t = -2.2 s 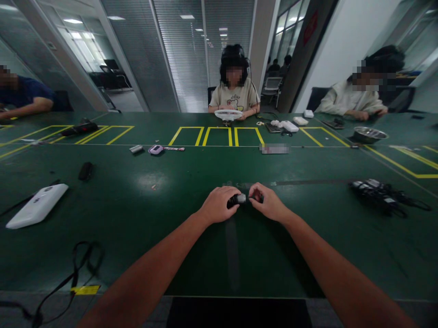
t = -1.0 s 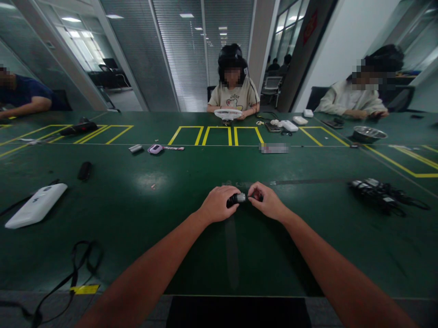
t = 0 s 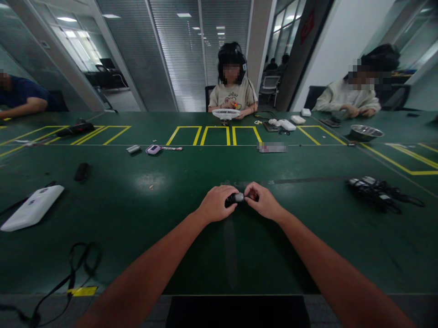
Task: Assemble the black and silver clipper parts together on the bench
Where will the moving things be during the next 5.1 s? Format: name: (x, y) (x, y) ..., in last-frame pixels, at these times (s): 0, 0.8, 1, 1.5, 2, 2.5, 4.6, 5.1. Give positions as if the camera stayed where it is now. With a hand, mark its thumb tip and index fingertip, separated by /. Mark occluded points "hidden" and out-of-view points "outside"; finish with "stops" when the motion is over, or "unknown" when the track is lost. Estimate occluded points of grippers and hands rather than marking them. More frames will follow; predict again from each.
black and silver corded clipper: (232, 199) (219, 195) (221, 197) (219, 198) (219, 196) (219, 201) hidden (80, 200)
left hand: (236, 205)/(240, 193) (224, 200)/(225, 193) (226, 198)/(223, 195) (228, 199)/(231, 194) (229, 193)/(228, 196) (230, 205)/(231, 197) unknown
right hand: (248, 199)/(247, 196) (258, 190)/(255, 189) (259, 190)/(255, 189) (258, 189)/(254, 190) (258, 190)/(253, 191) (256, 190)/(252, 191) stops

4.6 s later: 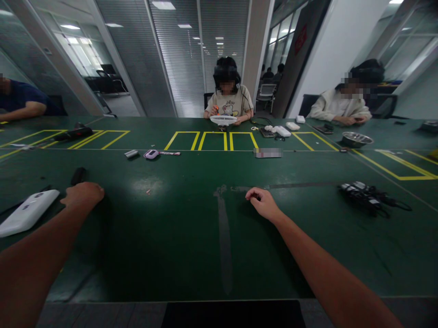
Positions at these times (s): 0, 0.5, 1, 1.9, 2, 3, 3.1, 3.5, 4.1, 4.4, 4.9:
black and silver corded clipper: (361, 197) (361, 197) (361, 197) (361, 197) (361, 197) (356, 193) (357, 192) (301, 167) (235, 190) (236, 191) (230, 189)
right hand: (252, 198)/(247, 199) (251, 198)/(247, 199) (251, 197)/(246, 198) (256, 191)/(251, 192) (274, 187)/(270, 185) (352, 201)/(358, 190) (351, 198)/(360, 189) (300, 173)/(302, 161) (241, 198)/(235, 184) (243, 197)/(236, 183) (237, 202)/(234, 178)

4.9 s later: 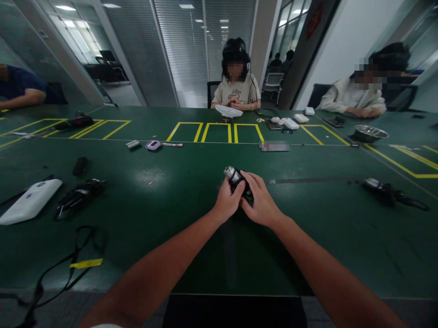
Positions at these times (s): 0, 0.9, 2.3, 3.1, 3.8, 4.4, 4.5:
black and silver corded clipper: (239, 183) (245, 191) (241, 194) (238, 189) (240, 188) (233, 191) (233, 189)
left hand: (243, 182)/(240, 176) (240, 197)/(241, 183) (243, 200)/(245, 182) (240, 195)/(241, 181) stops
right hand: (243, 197)/(241, 172) (247, 198)/(243, 184) (244, 198)/(240, 185) (348, 183)/(353, 176) unknown

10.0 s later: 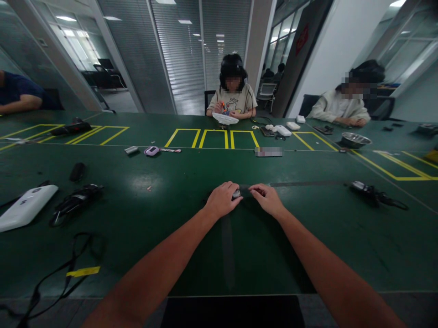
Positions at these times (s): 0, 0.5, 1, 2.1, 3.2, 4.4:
black and silver corded clipper: (233, 195) (232, 198) (155, 187) (106, 195) (112, 193) (112, 193)
left hand: (242, 198)/(239, 190) (238, 200)/(240, 193) (163, 186)/(159, 181) (134, 183)/(126, 184) (237, 193)/(233, 198) (235, 190)/(233, 197)

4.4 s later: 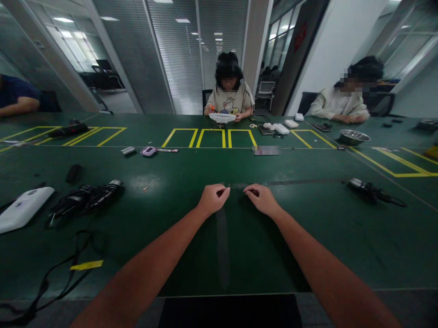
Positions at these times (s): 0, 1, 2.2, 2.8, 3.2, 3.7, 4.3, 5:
black and silver corded clipper: (368, 190) (361, 187) (373, 186) (238, 182) (242, 192) (240, 198) stops
left hand: (230, 189)/(228, 196) (229, 189)/(228, 195) (230, 192)/(229, 197) (229, 191)/(228, 196) (232, 194)/(230, 199) (231, 188)/(233, 188) (244, 205)/(241, 191) (241, 205)/(241, 198)
right hand: (247, 192)/(244, 192) (342, 182)/(355, 174) (353, 184)/(368, 176) (236, 186)/(236, 177) (239, 196)/(238, 186) (246, 187)/(244, 184) (251, 196)/(244, 192) (244, 201)/(241, 195)

